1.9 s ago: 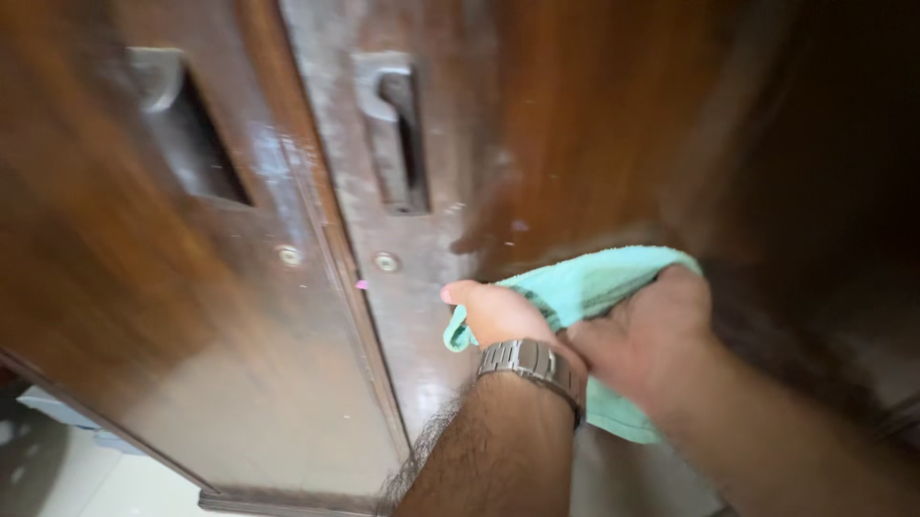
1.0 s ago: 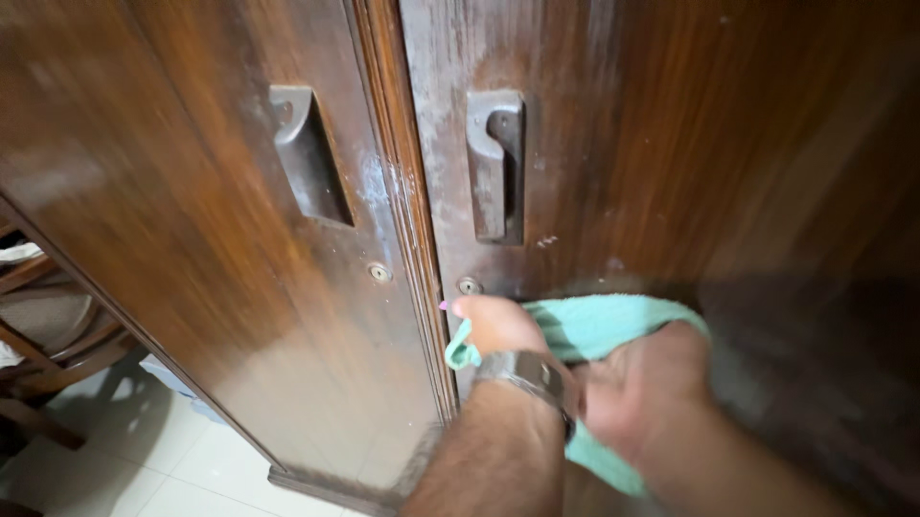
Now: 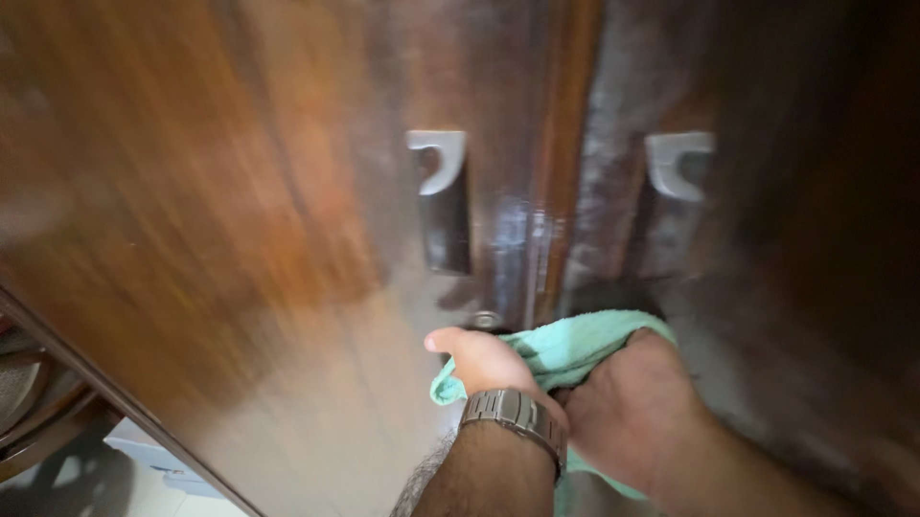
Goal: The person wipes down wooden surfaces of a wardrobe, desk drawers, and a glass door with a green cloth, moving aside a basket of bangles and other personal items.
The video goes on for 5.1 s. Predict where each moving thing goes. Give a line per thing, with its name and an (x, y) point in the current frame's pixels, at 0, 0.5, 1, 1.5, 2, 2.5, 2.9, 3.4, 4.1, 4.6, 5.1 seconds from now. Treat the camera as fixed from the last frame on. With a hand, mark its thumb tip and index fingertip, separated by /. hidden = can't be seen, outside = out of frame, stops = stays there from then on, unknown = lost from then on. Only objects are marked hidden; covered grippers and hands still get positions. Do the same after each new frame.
mint green cloth: (561, 352) (504, 335) (466, 319) (474, 345) (478, 313) (466, 297) (450, 327) (389, 324) (262, 316) (245, 329) (171, 290)
left hand: (436, 342)/(492, 354) (373, 322)/(448, 348) (329, 292)/(453, 283) (353, 325)/(455, 306) (330, 288)/(420, 321) (304, 269)/(375, 314) (299, 276)/(362, 316) (297, 271)/(271, 280) (147, 248)/(131, 274) (172, 288)/(150, 319) (64, 225)/(25, 220)
right hand: (599, 324)/(544, 319) (521, 296)/(471, 292) (491, 275)/(459, 279) (496, 317)/(488, 328) (505, 271)/(492, 286) (491, 248)/(471, 259) (481, 291)/(447, 305) (408, 306)/(364, 335) (281, 298)/(303, 323) (234, 295)/(335, 316) (254, 235)/(321, 185)

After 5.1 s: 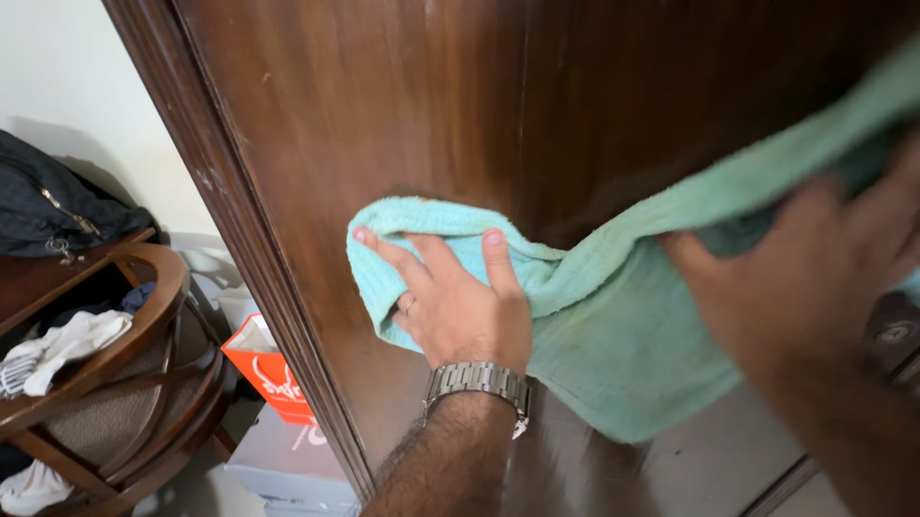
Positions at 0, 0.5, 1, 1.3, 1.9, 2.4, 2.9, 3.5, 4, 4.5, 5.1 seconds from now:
mint green cloth: (597, 294) (599, 245) (607, 221) (603, 212) (699, 102) (773, 138) (775, 190) (746, 185) (742, 193) (747, 195) (750, 195)
left hand: (491, 225)/(410, 222) (561, 169)/(469, 100) (563, 163)/(469, 100) (565, 160)/(474, 83) (751, 101)/outside (837, 104)/outside (822, 160)/outside (818, 157)/outside (810, 161)/outside (813, 157)/outside (812, 160)/outside
right hand: (662, 235)/(814, 179) (704, 186)/(883, 83) (713, 151)/(867, 30) (642, 148)/outside (696, 127)/outside outside outside outside outside outside outside

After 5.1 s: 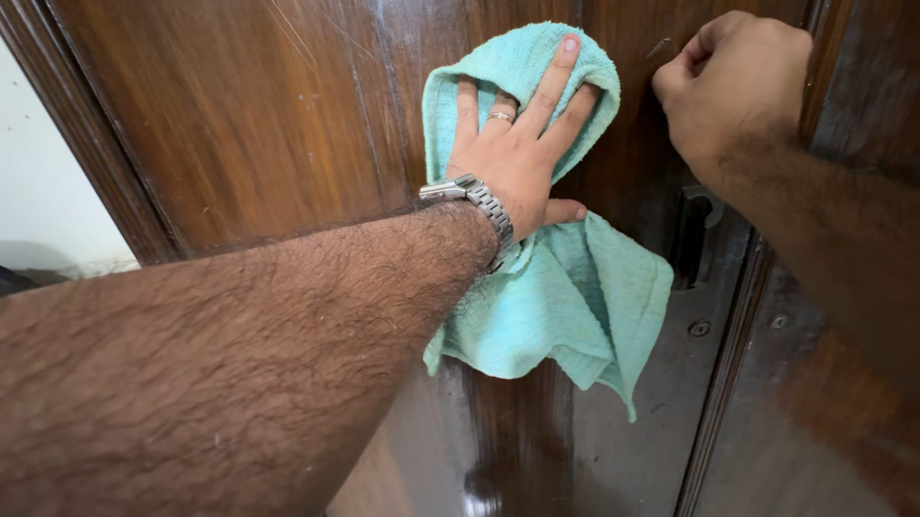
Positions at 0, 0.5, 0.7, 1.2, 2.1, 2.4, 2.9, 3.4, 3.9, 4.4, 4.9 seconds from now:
mint green cloth: (542, 247) (542, 243) (539, 246) (541, 248) (535, 243) (538, 245) (531, 248) (533, 257) (560, 290) (575, 264) (600, 132)
small piece of clear tape: (664, 49) (653, 70) (639, 96) (622, 136) (681, 289) hidden hidden hidden hidden hidden hidden
left hand: (575, 220)/(597, 80) (579, 219)/(599, 78) (573, 220)/(595, 80) (573, 222)/(593, 85) (573, 220)/(590, 83) (574, 220)/(591, 84) (570, 228)/(585, 86) (576, 190)/(654, 87) (569, 269)/(650, 145) (569, 224)/(571, 162) (567, 138)/(545, 53)
right hand: (677, 67)/(689, 71) (655, 97)/(671, 100) (643, 129)/(660, 127) (631, 176)/(646, 168) (702, 288)/(693, 287) (722, 361)/(752, 368) (675, 250)/(686, 232) (560, 255)/(594, 207) (529, 363)/(522, 378) (571, 281)/(617, 236) (598, 149)/(669, 63)

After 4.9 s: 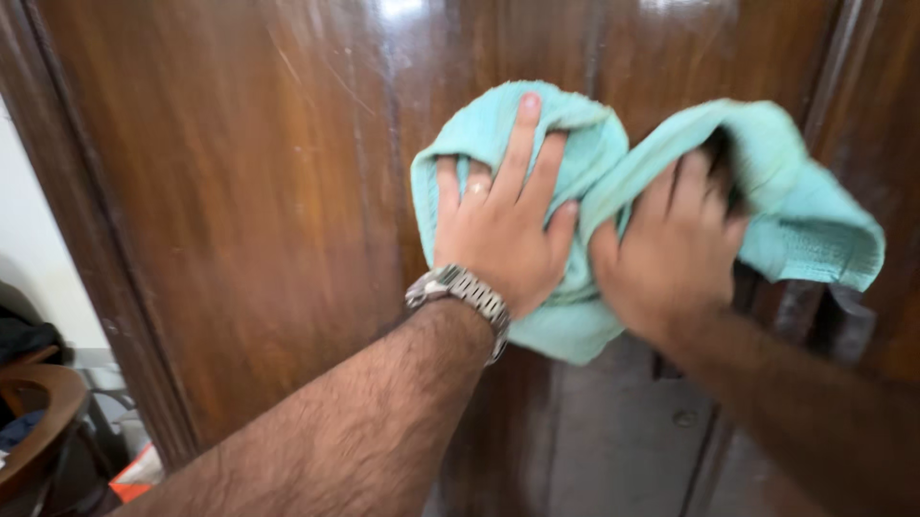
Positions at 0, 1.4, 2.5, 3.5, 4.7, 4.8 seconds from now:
mint green cloth: (604, 208) (574, 245) (503, 252) (550, 214) (735, 341) (729, 350)
left hand: (572, 212)/(556, 129) (515, 281)/(476, 195) (462, 271)/(442, 181) (504, 243)/(485, 153) (661, 320)/(685, 255) (659, 324)/(684, 256)
right hand: (599, 222)/(673, 149) (589, 260)/(629, 168) (496, 300)/(533, 214) (556, 230)/(625, 139) (713, 356)/(746, 296) (705, 382)/(724, 326)

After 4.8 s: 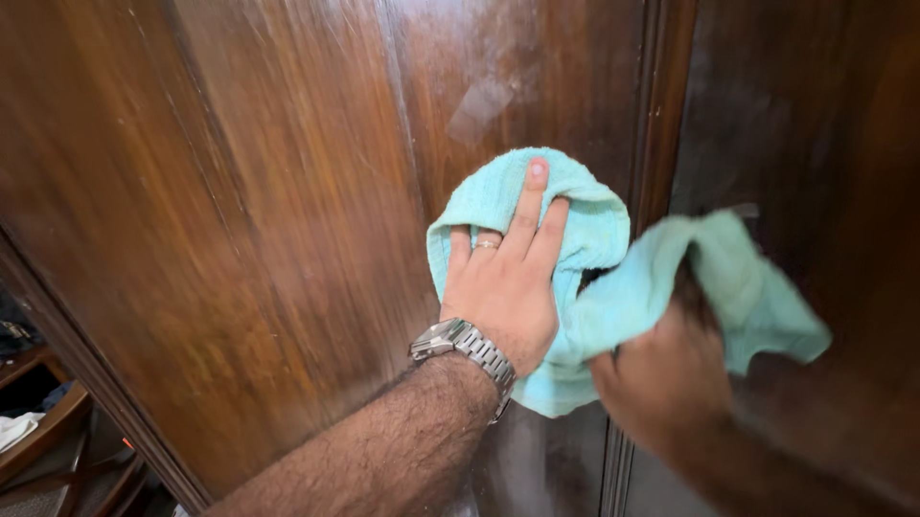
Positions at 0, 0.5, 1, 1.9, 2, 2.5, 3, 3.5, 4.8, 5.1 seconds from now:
mint green cloth: (604, 294) (608, 290) (632, 360) (635, 345) (630, 353) (634, 331) (611, 354) (639, 377) (650, 330) (601, 361)
left hand: (528, 272)/(554, 197) (536, 274)/(556, 196) (599, 305)/(638, 249) (621, 325)/(652, 278) (617, 322)/(648, 274) (608, 315)/(640, 252) (596, 303)/(628, 244) (597, 351)/(614, 329) (595, 292)/(580, 215) (571, 319)/(541, 237)
right hand: (584, 329)/(607, 269) (597, 325)/(622, 256) (653, 438)/(688, 358) (625, 417)/(654, 343) (629, 424)/(653, 349) (626, 370)/(650, 286) (623, 426)/(653, 339) (694, 420)/(714, 343) (613, 336)/(610, 263) (592, 426)/(581, 311)

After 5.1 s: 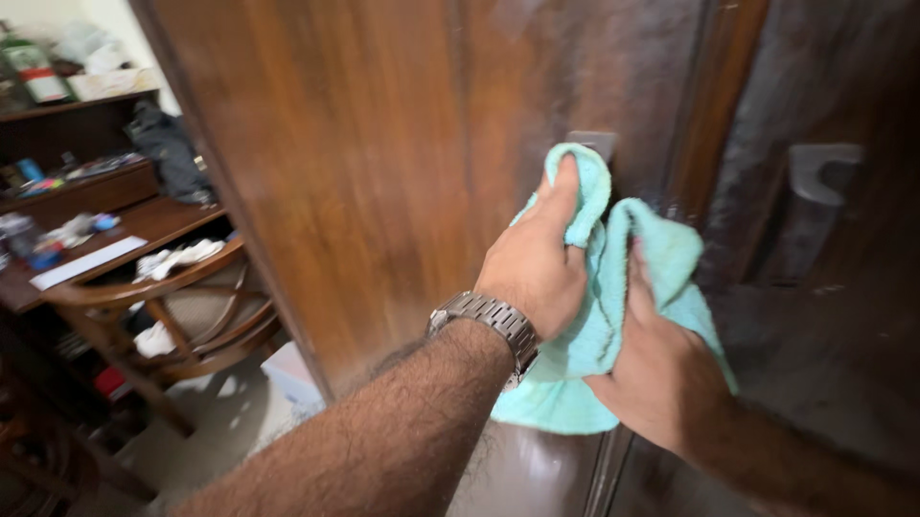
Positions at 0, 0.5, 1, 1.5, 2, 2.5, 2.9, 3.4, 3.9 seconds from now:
mint green cloth: (601, 294) (380, 312) (51, 415) outside outside outside outside outside outside
left hand: (574, 241)/(568, 151) (340, 232)/(363, 230) outside outside outside outside outside outside outside
right hand: (578, 356)/(605, 245) (374, 318)/(369, 247) (95, 359)/(75, 311) outside outside outside outside outside outside

